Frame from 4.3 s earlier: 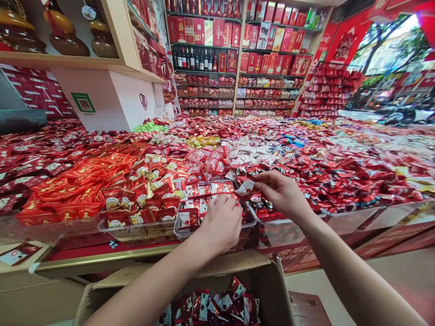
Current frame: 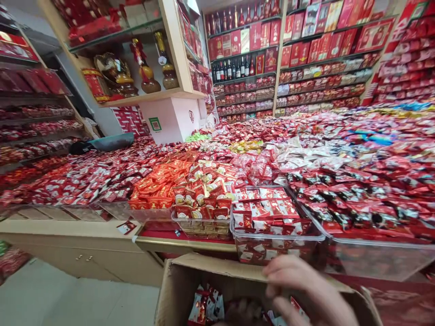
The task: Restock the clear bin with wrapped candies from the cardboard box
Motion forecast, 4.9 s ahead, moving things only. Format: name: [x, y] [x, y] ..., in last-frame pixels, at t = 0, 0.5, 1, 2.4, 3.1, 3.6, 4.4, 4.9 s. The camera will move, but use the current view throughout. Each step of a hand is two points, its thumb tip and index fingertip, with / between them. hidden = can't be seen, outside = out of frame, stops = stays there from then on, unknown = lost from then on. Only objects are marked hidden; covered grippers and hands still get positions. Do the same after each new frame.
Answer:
red and white candy packet: hidden hidden [245, 261] [248, 228] [262, 212] [255, 191] stops
red and white candy packet: hidden hidden hidden [236, 248] [241, 241] [237, 241] [229, 228] [231, 222]

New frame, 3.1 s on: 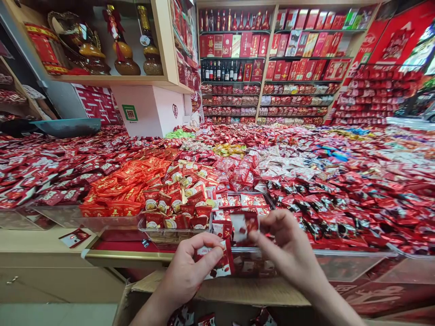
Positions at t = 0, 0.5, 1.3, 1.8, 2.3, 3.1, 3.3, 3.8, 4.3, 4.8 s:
red and white candy packet: [244, 226] [236, 199] stops
red and white candy packet: [219, 260] [214, 259] [206, 244] [209, 238] [211, 234] [257, 188] [252, 196] stops
red and white candy packet: hidden hidden hidden [194, 278] [198, 252] [191, 264] [191, 266] [197, 251] [231, 236] [231, 244]
left hand: [222, 250]/[225, 253] [217, 246]/[220, 252] [216, 247]/[209, 225] [197, 233]/[209, 224] [215, 245]/[216, 230] [194, 235]/[196, 233] [196, 238]/[199, 235] [192, 244]/[190, 222] [229, 243]/[225, 242] [223, 248]/[225, 231]
right hand: [254, 231]/[264, 224] [239, 196]/[244, 192] [219, 241]/[219, 236] [232, 256]/[218, 260] [229, 245]/[226, 239] [259, 191]/[254, 191] [256, 197]/[253, 199] [244, 206]/[242, 203] [238, 240]/[240, 255] [249, 256]/[241, 251]

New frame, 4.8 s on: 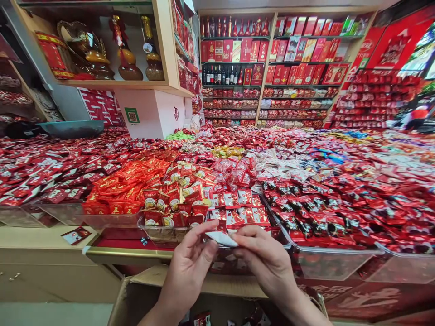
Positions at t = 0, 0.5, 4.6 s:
open cardboard box: [219, 303] [219, 303] outside
red and white candy packet: [222, 238] [222, 251] hidden
left hand: [215, 242]/[218, 227] [223, 251]/[210, 222] [233, 291]/[241, 283]
right hand: [239, 250]/[231, 244] [232, 247]/[230, 242] outside/[327, 289]

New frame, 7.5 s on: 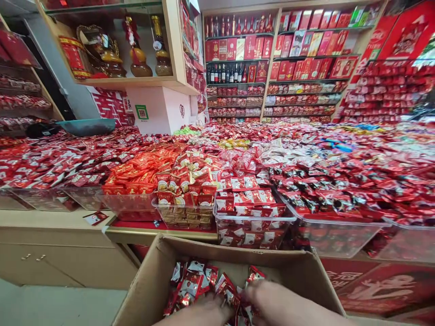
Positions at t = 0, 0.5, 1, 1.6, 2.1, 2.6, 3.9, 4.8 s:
red and white candy packet: hidden hidden hidden [235, 258] [238, 262] [234, 264] [238, 183] hidden
red and white candy packet: hidden hidden hidden [234, 286] [225, 278] [218, 271] hidden [224, 262]

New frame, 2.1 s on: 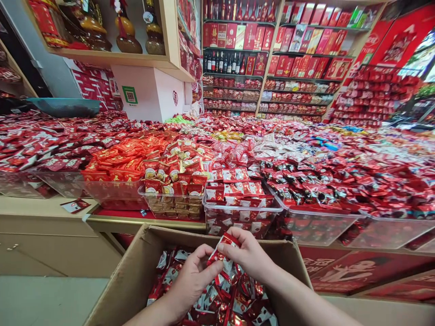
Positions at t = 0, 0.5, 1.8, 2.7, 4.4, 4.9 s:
red and white candy packet: [224, 250] [220, 252] [229, 173] hidden hidden hidden
red and white candy packet: [210, 264] [204, 258] hidden [210, 249] [230, 188] hidden
left hand: [224, 262]/[219, 261] [219, 260]/[215, 244] unknown
right hand: [216, 246]/[227, 249] [222, 245]/[223, 240] [225, 172]/[227, 178] [220, 249]/[226, 249] [233, 190]/[231, 193] unknown

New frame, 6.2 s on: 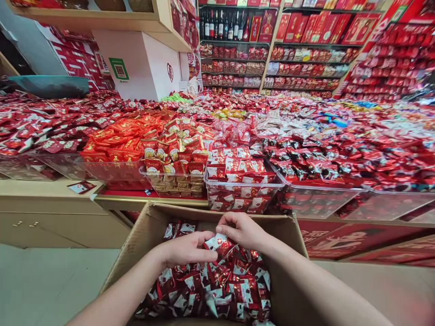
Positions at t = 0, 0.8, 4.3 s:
red and white candy packet: [219, 244] [216, 222] hidden
left hand: [218, 257]/[223, 252] [214, 226]/[221, 231] unknown
right hand: [218, 228]/[219, 233] [219, 217]/[223, 221] [216, 242]/[211, 236]

